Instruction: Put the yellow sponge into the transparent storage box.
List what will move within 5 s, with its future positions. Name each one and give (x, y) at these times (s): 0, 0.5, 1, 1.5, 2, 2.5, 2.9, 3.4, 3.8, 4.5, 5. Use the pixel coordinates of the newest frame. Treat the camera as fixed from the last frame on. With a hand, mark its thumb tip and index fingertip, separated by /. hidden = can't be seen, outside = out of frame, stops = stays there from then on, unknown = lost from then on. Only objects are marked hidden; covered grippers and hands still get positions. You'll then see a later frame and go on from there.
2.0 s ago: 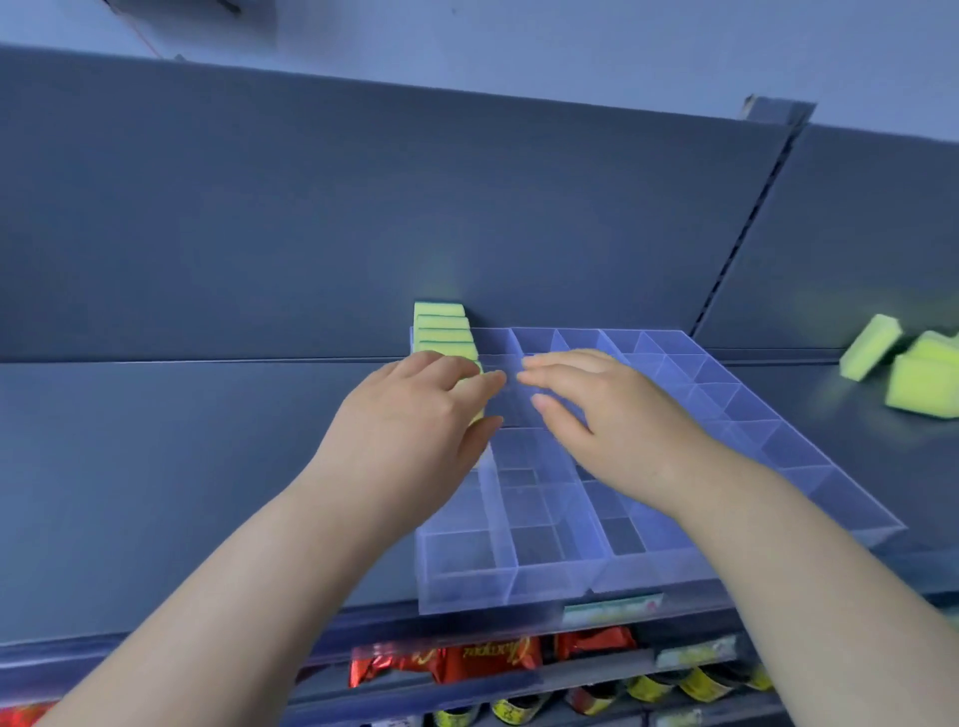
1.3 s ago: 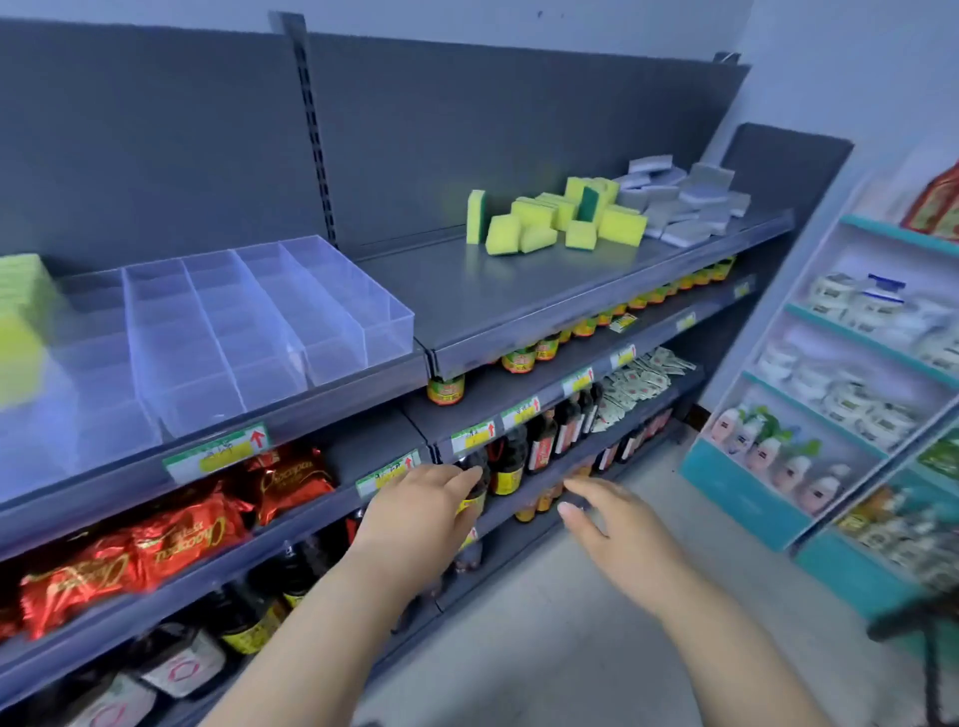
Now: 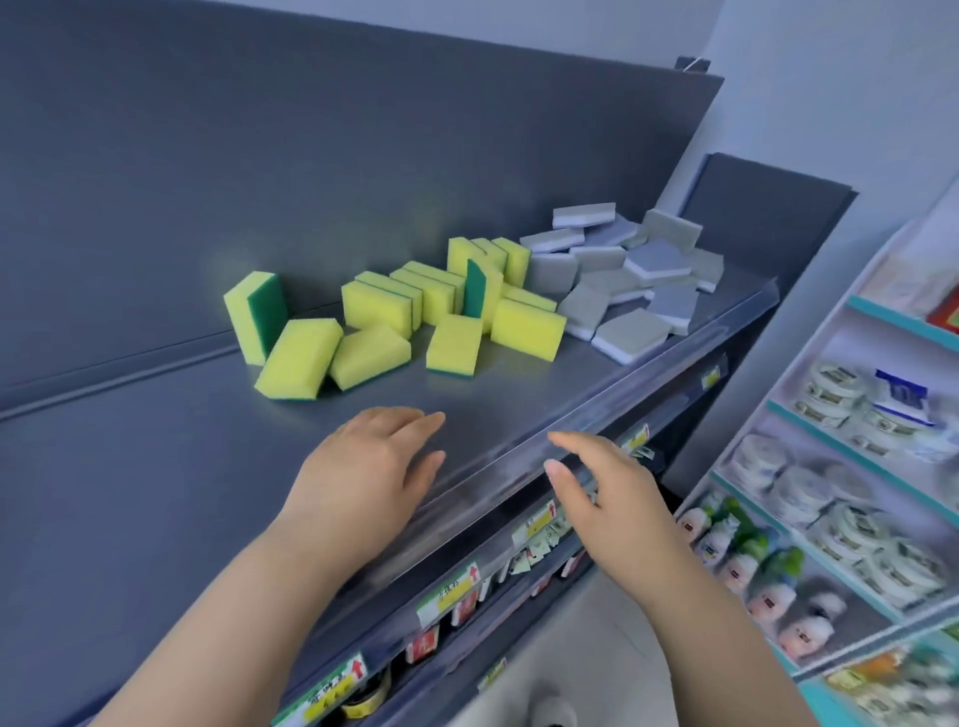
yellow sponge with green scouring side: (454, 345) (454, 345) (472, 366) (503, 332) (499, 338) (394, 410) outside hidden hidden hidden hidden
yellow sponge with green scouring side: (527, 330) (527, 330) (534, 324) (567, 320) (575, 309) (507, 358) outside hidden hidden hidden hidden
left hand: (434, 461)/(433, 428) (500, 343)/(477, 311) (494, 360)/(454, 315) (530, 329)/(502, 291) (528, 330)/(511, 293) (432, 425)/(425, 373) outside unknown
right hand: (546, 458)/(541, 421) (555, 327)/(544, 312) (566, 345)/(552, 320) (575, 340)/(559, 290) (564, 326)/(579, 278) (508, 374)/(493, 326) outside unknown

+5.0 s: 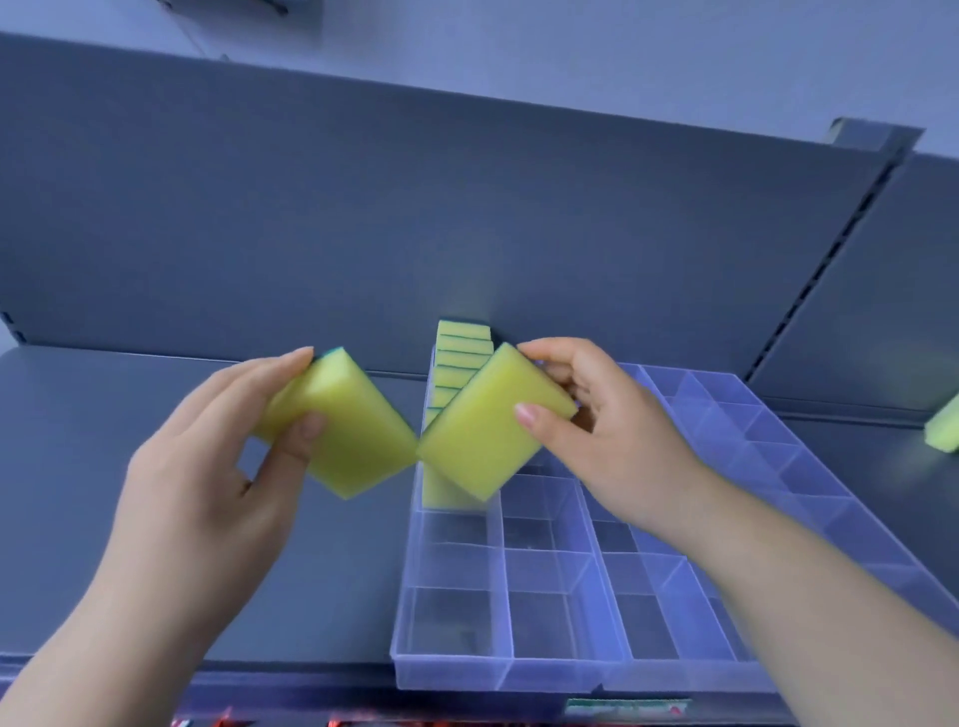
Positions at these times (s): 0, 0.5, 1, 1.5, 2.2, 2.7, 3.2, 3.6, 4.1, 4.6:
yellow sponge with green scouring side: (342, 424) (333, 439) (332, 446) (414, 473) (455, 498) (465, 528) (469, 526) (478, 534) (490, 546) (490, 546)
yellow sponge with green scouring side: (493, 421) (471, 460) (452, 490) (468, 464) stops
left hand: (308, 412)/(310, 344) (296, 424)/(304, 365) (303, 433)/(310, 368) (377, 476)/(390, 416) (428, 490)/(455, 442) (450, 506)/(461, 497) (449, 501)/(460, 493) (544, 549)/(531, 525) outside outside
right hand: (514, 404)/(512, 350) (484, 445)/(461, 394) (476, 509)/(477, 470) (529, 446)/(466, 436) (552, 449)/(474, 436) (553, 441)/(469, 426) (552, 466)/(474, 450) (607, 519)/(567, 470) outside outside

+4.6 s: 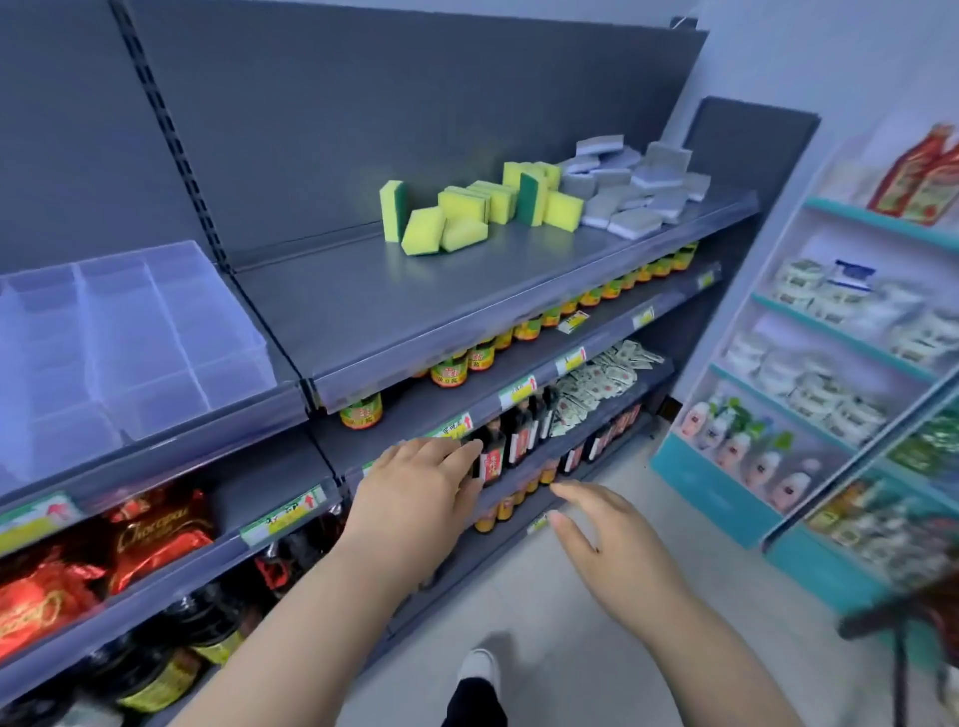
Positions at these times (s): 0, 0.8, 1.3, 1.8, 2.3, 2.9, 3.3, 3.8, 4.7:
yellow sponge with green scouring side: (530, 196) (530, 196) (530, 196) (536, 195) (543, 196) (535, 202) (475, 252) (217, 477) outside
yellow sponge with green scouring side: (563, 211) (563, 211) (563, 211) (563, 196) (576, 187) (559, 203) (520, 230) (333, 341) outside
left hand: (473, 485)/(469, 465) (511, 244)/(503, 242) (550, 181)/(545, 155) (541, 192)/(536, 179) (540, 196)/(549, 166) (543, 199)/(538, 181) (494, 243)/(465, 221) (234, 488)/(159, 442) outside
right hand: (550, 508)/(546, 475) (582, 261)/(576, 247) (585, 195)/(581, 180) (572, 200)/(571, 177) (579, 185)/(566, 168) (557, 210)/(546, 188) (514, 242)/(496, 213) (324, 354)/(280, 312) outside

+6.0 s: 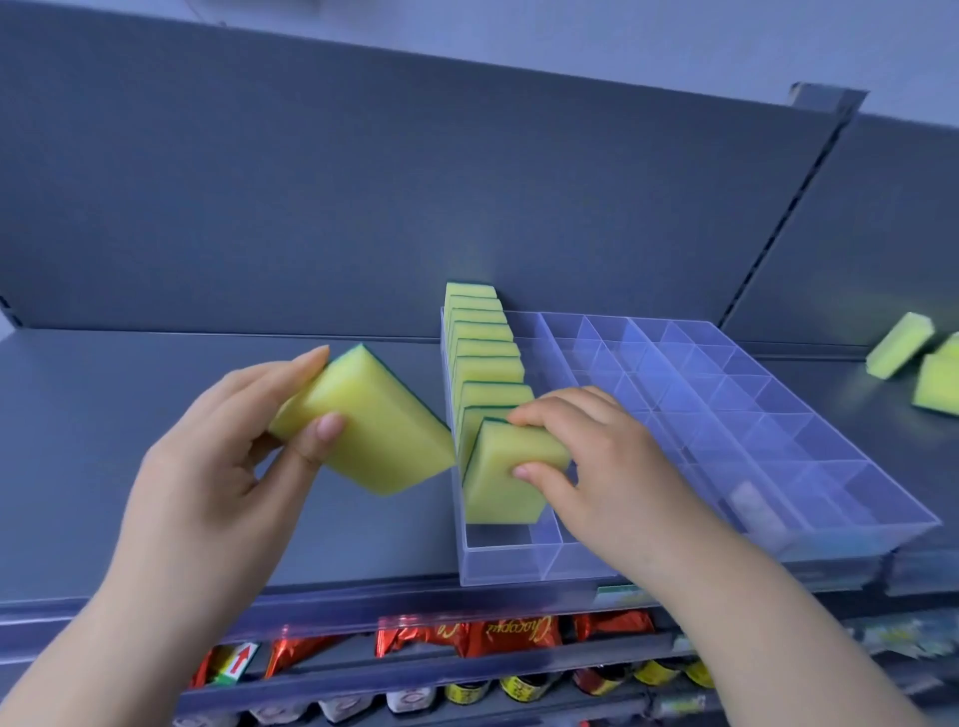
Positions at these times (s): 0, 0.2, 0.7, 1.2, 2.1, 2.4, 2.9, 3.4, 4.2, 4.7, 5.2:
yellow sponge with green scouring side: (367, 420) (373, 420) (446, 452) (497, 463) (532, 508) (532, 520) (531, 519) (521, 526) stops
left hand: (330, 418)/(333, 351) (336, 416)/(339, 348) (420, 451)/(420, 396) (481, 460)/(484, 411) (519, 494)/(525, 457) (520, 507)/(520, 477) (512, 498)/(515, 464) (914, 664)/(885, 599) outside outside outside
right hand: (516, 464)/(504, 418) (507, 483)/(503, 439) (526, 468)/(503, 421) (583, 448)/(512, 420) (598, 437)/(517, 415) (587, 439)/(512, 415) (561, 466)/(519, 441) (952, 643)/(882, 582) outside outside outside

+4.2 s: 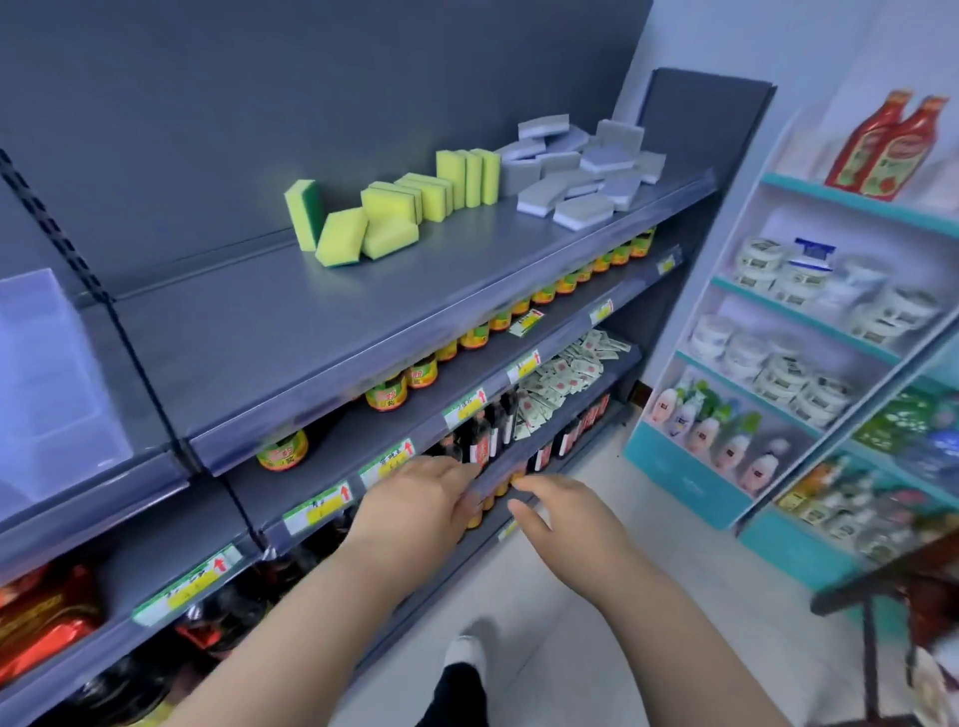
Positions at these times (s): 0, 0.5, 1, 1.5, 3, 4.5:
yellow sponge with green scouring side: (450, 178) (450, 178) (450, 178) hidden (460, 149) outside
yellow sponge with green scouring side: (487, 175) (487, 175) (487, 175) (488, 165) (498, 132) outside
left hand: (471, 510)/(474, 494) (503, 261)/(503, 246) (473, 212)/(468, 198) (472, 165)/(462, 137) (484, 144)/(461, 120) outside
right hand: (510, 495)/(509, 475) (548, 264)/(542, 254) (508, 183)/(497, 178) (485, 163)/(483, 152) (508, 145)/(502, 123) outside

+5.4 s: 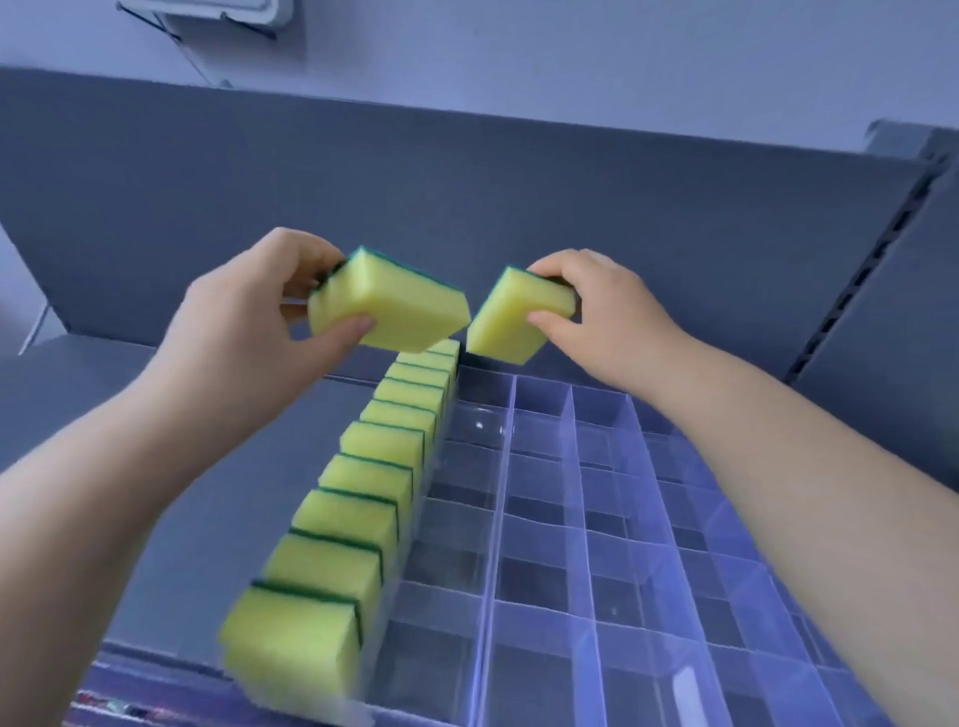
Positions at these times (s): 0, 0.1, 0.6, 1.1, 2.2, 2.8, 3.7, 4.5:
yellow sponge with green scouring side: (390, 303) (380, 299) (348, 287) (387, 291) (480, 371) (484, 398) (486, 406) (486, 406)
yellow sponge with green scouring side: (518, 315) (505, 323) (492, 356) (481, 385) hidden hidden (500, 360) (500, 360)
left hand: (368, 325)/(346, 271) (362, 320)/(342, 270) (333, 299)/(316, 258) (366, 289)/(366, 257) (470, 343)/(475, 338) (479, 362)/(469, 369) (468, 361)/(488, 343) unknown
right hand: (533, 308)/(526, 271) (516, 315)/(512, 283) (497, 347)/(500, 317) (494, 367)/(490, 352) (547, 361)/(500, 347) (540, 361)/(495, 336) (484, 377)/(476, 357) unknown

